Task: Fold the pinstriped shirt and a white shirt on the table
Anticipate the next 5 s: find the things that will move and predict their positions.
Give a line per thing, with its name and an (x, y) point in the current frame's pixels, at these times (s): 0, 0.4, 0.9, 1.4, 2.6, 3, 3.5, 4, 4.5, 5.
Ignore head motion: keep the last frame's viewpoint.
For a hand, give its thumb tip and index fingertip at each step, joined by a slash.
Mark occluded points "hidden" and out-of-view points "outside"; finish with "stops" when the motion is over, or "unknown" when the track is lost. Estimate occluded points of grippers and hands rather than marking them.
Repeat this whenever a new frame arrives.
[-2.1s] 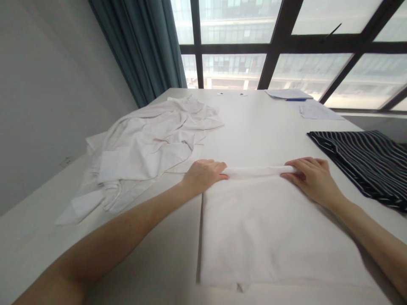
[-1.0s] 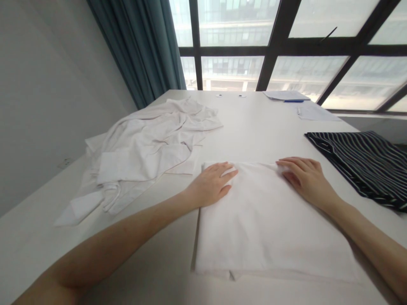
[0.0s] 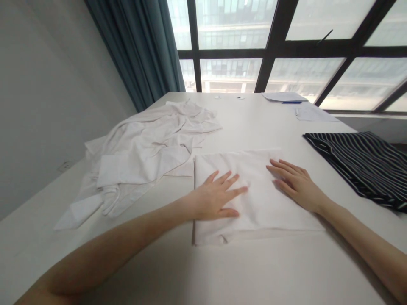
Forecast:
folded white shirt: (251, 191) (252, 190) (252, 190) (252, 190) (247, 160) stops
left hand: (239, 211)/(245, 188) (243, 232)/(257, 208) (246, 238)/(248, 220) (249, 240)/(243, 239) (228, 187)/(232, 181) (228, 182)/(232, 182) (228, 180)/(232, 180) (230, 183)/(229, 186) (214, 186)/(231, 184) (215, 186)/(232, 183)
right hand: (275, 180)/(266, 168) (295, 167)/(290, 154) (286, 168)/(284, 153) (286, 168)/(285, 155) (274, 181)/(265, 173) (275, 184)/(265, 175) (279, 183)/(268, 175) (281, 183)/(275, 183) (282, 181)/(278, 183) (283, 183)/(278, 185)

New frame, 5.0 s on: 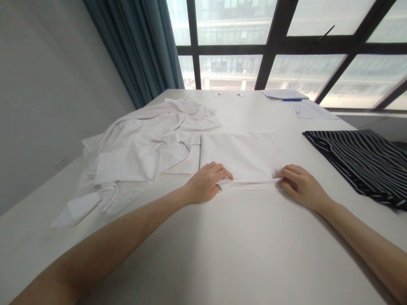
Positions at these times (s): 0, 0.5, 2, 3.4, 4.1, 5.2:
left hand: (214, 184)/(231, 181) (213, 184)/(230, 181) (217, 182)/(224, 184) (221, 183)/(224, 185) (220, 185)/(224, 189) (221, 188)/(224, 188)
right hand: (282, 181)/(277, 183) (282, 182)/(280, 185) (275, 185)/(273, 183) (277, 185)/(274, 188) (281, 177)/(278, 180) (269, 192)/(264, 192)

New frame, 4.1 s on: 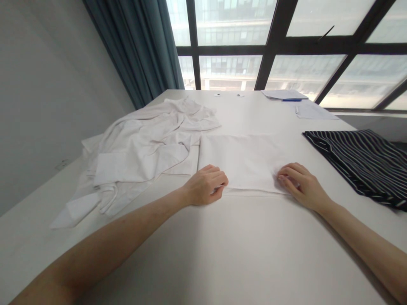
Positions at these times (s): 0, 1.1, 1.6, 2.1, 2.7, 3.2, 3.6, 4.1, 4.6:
folded white shirt: (245, 163) (245, 162) (244, 162) (244, 162) (245, 163) (246, 163) (246, 163) (253, 164) (255, 164)
left hand: (220, 186)/(223, 189) (220, 189)/(223, 188) (218, 188)/(223, 188) (213, 188)/(218, 189) (212, 188)/(220, 187) (210, 188)/(219, 189) (199, 162)/(205, 153) (207, 167)/(212, 156) (207, 160)/(205, 152)
right hand: (280, 178)/(278, 180) (268, 193)/(264, 192) (268, 192)/(262, 193) (285, 171)/(284, 170) (287, 168)/(288, 162) (289, 166)/(290, 160) (288, 167)/(291, 158) (294, 162)/(297, 155) (295, 164)/(296, 156)

